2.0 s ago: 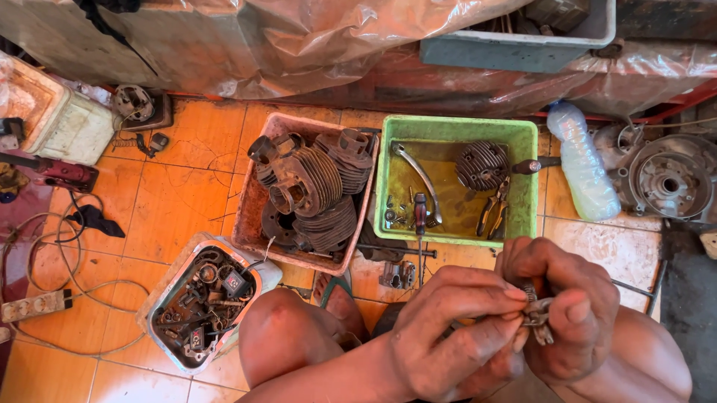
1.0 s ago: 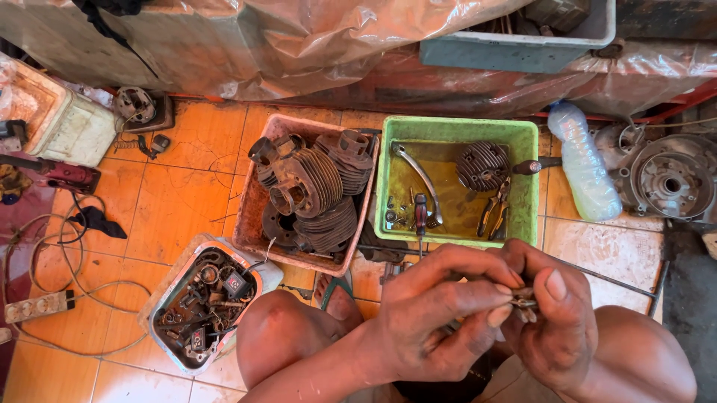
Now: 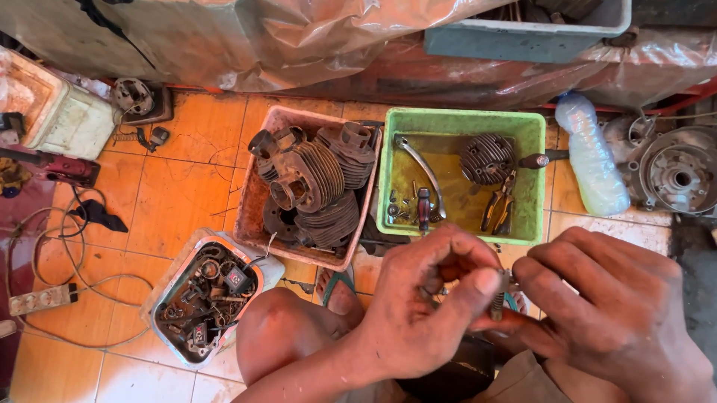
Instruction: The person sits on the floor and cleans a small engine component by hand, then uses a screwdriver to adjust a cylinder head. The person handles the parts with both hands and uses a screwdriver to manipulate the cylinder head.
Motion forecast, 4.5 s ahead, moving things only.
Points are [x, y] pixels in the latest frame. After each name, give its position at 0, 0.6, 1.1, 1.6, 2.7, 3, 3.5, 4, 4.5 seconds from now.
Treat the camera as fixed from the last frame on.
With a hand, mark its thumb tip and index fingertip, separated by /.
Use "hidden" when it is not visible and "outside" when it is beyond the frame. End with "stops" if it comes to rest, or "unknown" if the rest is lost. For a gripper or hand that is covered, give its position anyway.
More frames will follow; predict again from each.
small metal engine part with spring: [500, 291] [509, 306] [494, 316] [495, 296] [496, 315] [500, 320] [504, 323] [501, 321] [520, 343]
left hand: [494, 282]/[491, 278] [499, 316]/[498, 302] [488, 325]/[490, 313] [490, 314]/[481, 303] [477, 302]/[475, 301] [481, 306]/[481, 302] [486, 306]/[483, 304] [485, 301]/[480, 304] [489, 338]/[487, 306]
right hand: [487, 300]/[519, 268] [482, 322]/[518, 312] [466, 330]/[505, 314] [477, 307]/[501, 304] [486, 360]/[511, 285] [488, 371]/[506, 294] [495, 372]/[510, 311] [490, 368]/[514, 310] [527, 382]/[518, 330]

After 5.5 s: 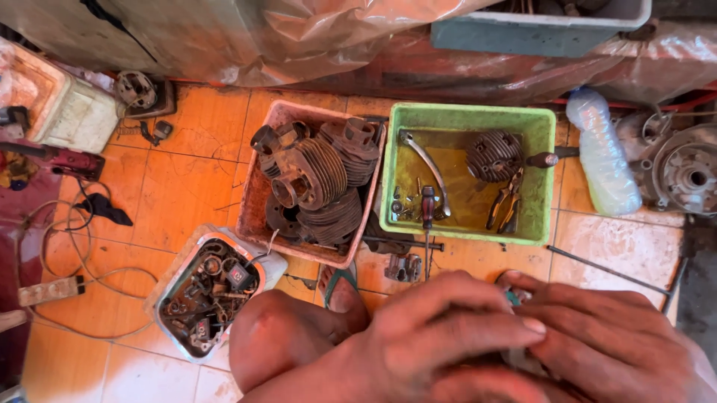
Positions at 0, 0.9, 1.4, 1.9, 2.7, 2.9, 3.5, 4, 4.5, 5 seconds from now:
small metal engine part with spring: [522, 359] [515, 320] [524, 320] [519, 320] [542, 343] [537, 350] [534, 346] [543, 353] [548, 347] [556, 357]
left hand: [532, 396]/[525, 331] [498, 302]/[521, 290] [527, 374]/[534, 283] [518, 366]/[528, 293] [502, 323]/[517, 308] [498, 347]/[508, 323] [495, 341]/[503, 312] [503, 328]/[510, 313] [490, 339]/[495, 315] [515, 369]/[544, 320]
right hand: [519, 363]/[522, 334] [488, 359]/[521, 318] [502, 371]/[546, 319] [510, 358]/[521, 304] [511, 388]/[548, 349] [514, 400]/[551, 353] [511, 389]/[538, 343] [517, 397]/[542, 351] [518, 398]/[552, 343] outside/[558, 347]

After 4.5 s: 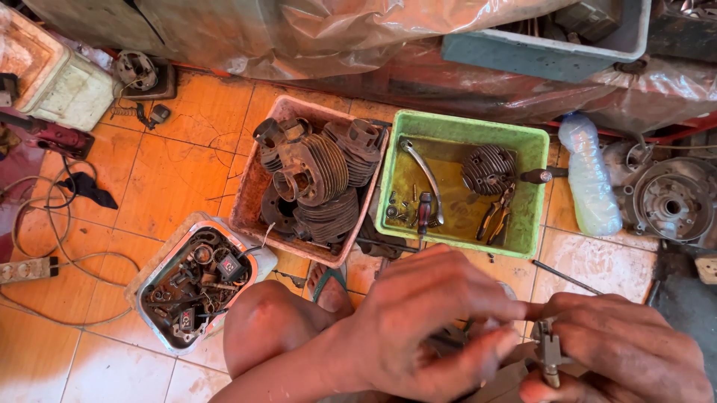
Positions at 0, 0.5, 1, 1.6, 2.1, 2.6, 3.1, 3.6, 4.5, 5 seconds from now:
small metal engine part with spring: [549, 354] [561, 361] [558, 356] [554, 345] [553, 314] [560, 311] [556, 311] [568, 344] [545, 350] [535, 306]
left hand: [505, 339]/[512, 315] [527, 369]/[557, 322] [526, 368]/[552, 324] [521, 358]/[543, 317] [523, 332]/[535, 287] [529, 326]/[540, 280] [533, 328]/[539, 282] [531, 350]/[552, 312] [506, 345]/[537, 318] [492, 317]/[542, 279]
right hand: [519, 402]/[553, 351] outside/[559, 354] [578, 400]/[552, 354] [586, 400]/[554, 328] [604, 361]/[552, 296] [614, 356]/[564, 283] [613, 348]/[532, 287] [608, 392]/[565, 317] [517, 391]/[540, 324] [496, 320]/[542, 289]

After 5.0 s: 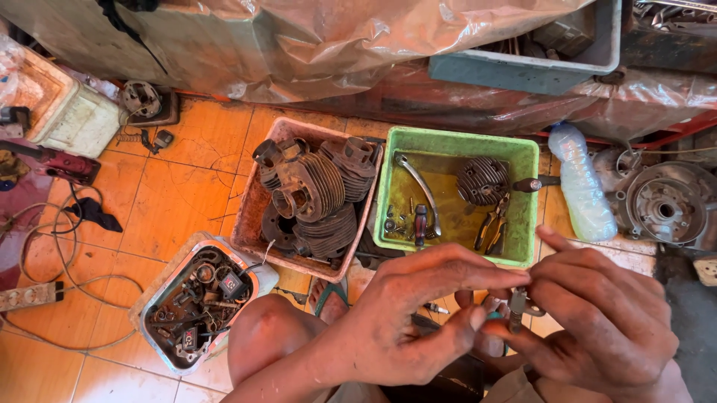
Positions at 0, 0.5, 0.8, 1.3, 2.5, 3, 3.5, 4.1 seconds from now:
small metal engine part with spring: [518, 307] [509, 291] [509, 295] [504, 284] [500, 346] [490, 334] [494, 332] [553, 354]
left hand: [476, 318]/[519, 279] [499, 312]/[500, 277] [503, 320]/[491, 295] [497, 308]/[484, 287] [516, 377]/[473, 359] [507, 362]/[473, 322] [520, 358]/[476, 334] [520, 357]/[504, 296]
right hand: [484, 323]/[526, 291] [490, 307]/[515, 279] [487, 326]/[505, 298] [478, 317]/[499, 276] [502, 382]/[497, 356] [459, 370]/[491, 324] [483, 349]/[491, 342] [522, 370]/[527, 364]

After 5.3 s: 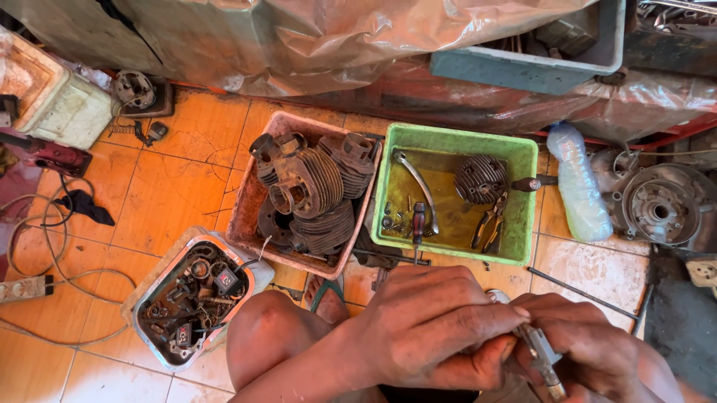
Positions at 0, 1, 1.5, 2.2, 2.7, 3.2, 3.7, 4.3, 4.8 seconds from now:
small metal engine part with spring: [541, 356] [530, 338] [530, 361] [540, 350] [540, 346] [538, 347] [534, 341] [546, 315] [513, 298]
left hand: [508, 329]/[521, 313] [502, 320]/[512, 300] [509, 346]/[505, 332] [507, 343]/[518, 318] [504, 343]/[511, 315] [501, 343]/[506, 319] [503, 342]/[503, 317] [513, 350]/[514, 280] [493, 313]/[509, 272]
right hand: [537, 389]/[529, 376] [546, 387]/[525, 361] [552, 379]/[525, 328] [574, 346]/[536, 382] [569, 334]/[526, 326] [564, 329]/[520, 316] [560, 326]/[521, 345] [580, 304]/[528, 339] [541, 321]/[496, 289]

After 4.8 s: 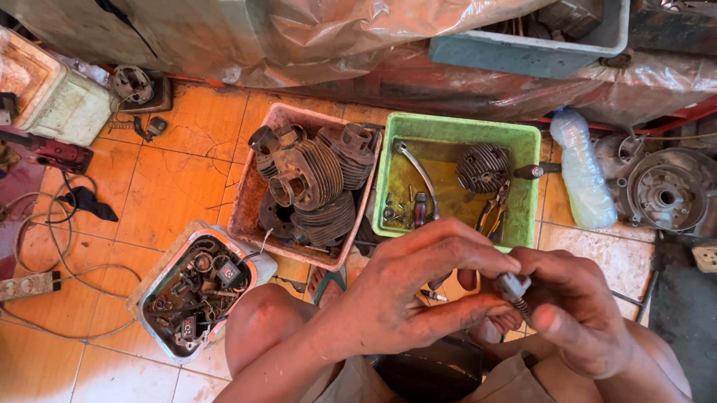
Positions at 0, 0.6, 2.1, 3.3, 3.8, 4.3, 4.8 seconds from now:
small metal engine part with spring: [514, 293] [506, 263] [493, 283] [495, 276] [491, 282] [515, 304] [503, 319]
left hand: [493, 309]/[509, 267] [488, 292]/[503, 237] [496, 312]/[504, 269] [515, 315]/[503, 264] [494, 308]/[490, 289] [491, 339]/[525, 272] [486, 378]/[517, 304]
right hand: [543, 316]/[497, 283] [507, 281]/[519, 271] [506, 311]/[523, 286] [501, 284]/[511, 295] [490, 308]/[502, 312] [541, 297]/[559, 335] [525, 307]/[533, 340]

